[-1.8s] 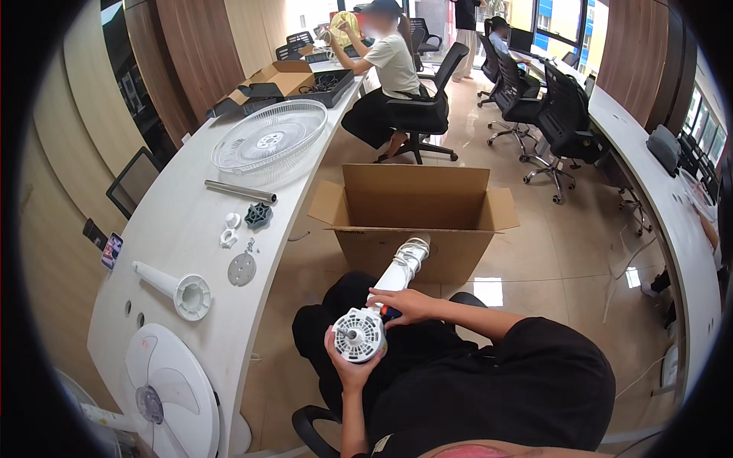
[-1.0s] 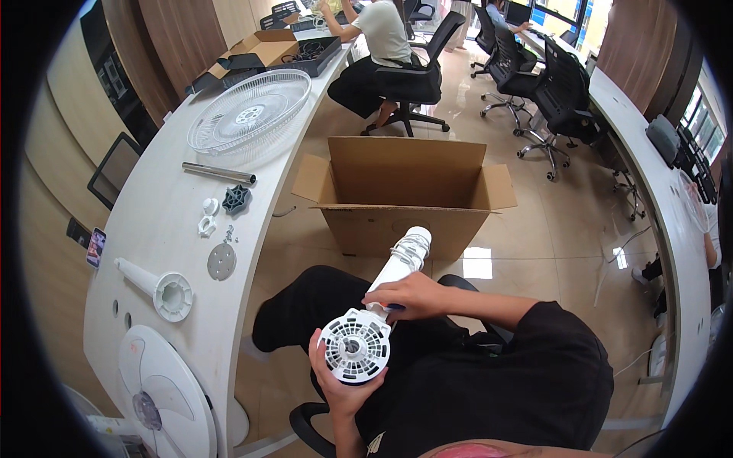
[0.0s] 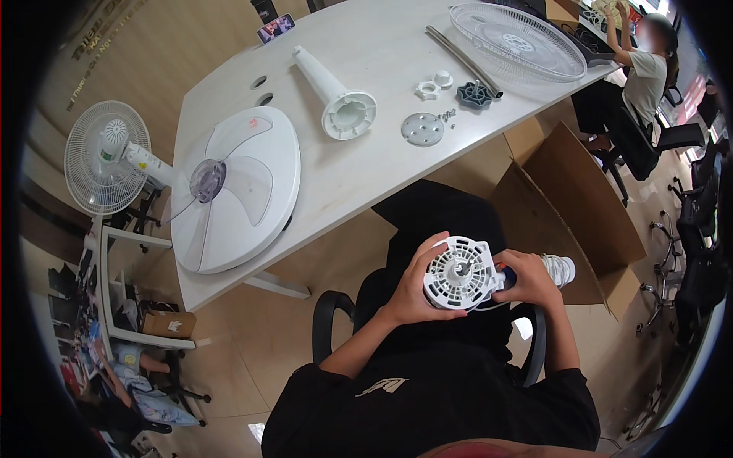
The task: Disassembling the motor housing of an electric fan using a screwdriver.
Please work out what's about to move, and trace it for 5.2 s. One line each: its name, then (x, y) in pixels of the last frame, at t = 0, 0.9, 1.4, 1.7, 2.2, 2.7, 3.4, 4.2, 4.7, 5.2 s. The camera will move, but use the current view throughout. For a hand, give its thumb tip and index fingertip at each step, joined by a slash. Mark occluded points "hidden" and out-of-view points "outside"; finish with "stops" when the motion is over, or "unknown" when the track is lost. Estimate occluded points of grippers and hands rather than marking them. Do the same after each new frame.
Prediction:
white fan motor and column with cord: (497, 277) (486, 279) (490, 277) (495, 283) (495, 281) (507, 283) (506, 284) (505, 285) (501, 286) (488, 294)
white slotted motor cover: (460, 273) (420, 89) (401, 82) (405, 92) stops
orange and blue screwdriver: (507, 276) (506, 275) (506, 272) (513, 276) (515, 275) (593, 282) (548, 110) (503, 81) stops
left hand: (461, 315)/(448, 245) (444, 106)/(392, 76) (426, 102)/(375, 75) (468, 196)/(436, 133) (450, 325)/(435, 244) (451, 319)/(437, 242) (453, 321)/(442, 247) (454, 320)/(444, 245) (448, 317)/(441, 242) (429, 301)/(429, 240)
right hand: (494, 294)/(493, 266) (490, 293)/(491, 265) (491, 291)/(492, 263) (500, 296)/(499, 268) (493, 299)/(499, 260) (595, 254)/(596, 227) (552, 112)/(555, 109) (506, 91)/(518, 84) (520, 283)/(523, 277) (524, 291)/(501, 317)

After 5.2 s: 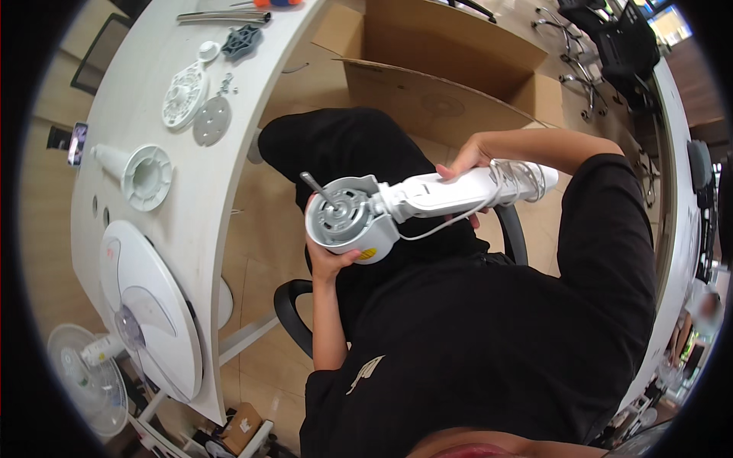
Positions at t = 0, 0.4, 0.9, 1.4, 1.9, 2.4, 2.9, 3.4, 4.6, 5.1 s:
white fan motor and column with cord: (412, 198) (402, 189) (461, 91) (462, 1) (457, 38) (475, 62) (423, 222) (413, 226) (392, 186) (394, 187)
left hand: (359, 252)/(318, 194) (327, 248)/(291, 183) (366, 107)/(341, 49) outside (368, 10)/outside (469, 182)/(479, 156) (443, 137)/(434, 128) (460, 198)/(437, 178) (434, 218)/(430, 235) (425, 221)/(426, 216)
right hand: (445, 170)/(445, 203) (466, 199)/(437, 210) (517, 127)/(485, 124) (510, 17)/(490, 36) (492, 67)/(469, 70) (524, 127)/(484, 109) (477, 271)/(441, 237) (449, 250)/(433, 225) (423, 207)/(406, 192) (430, 185)/(424, 170)

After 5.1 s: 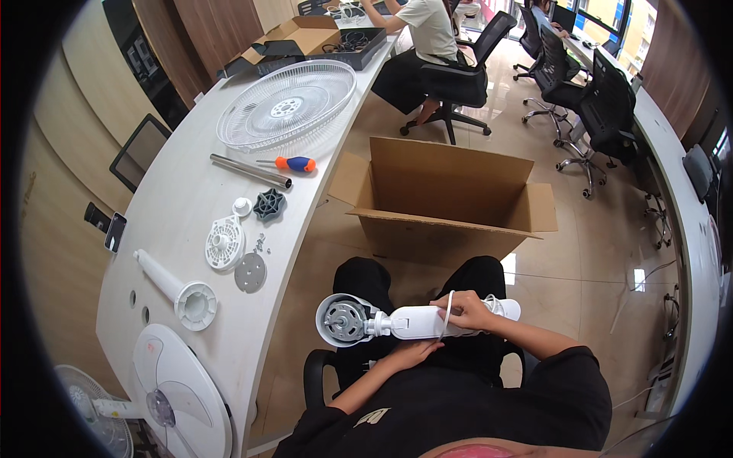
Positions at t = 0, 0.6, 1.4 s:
white fan motor and column with cord: (408, 323) (409, 338) (411, 318)
left hand: (440, 347)/(441, 341) (434, 319)/(428, 316) (437, 279)/(423, 261)

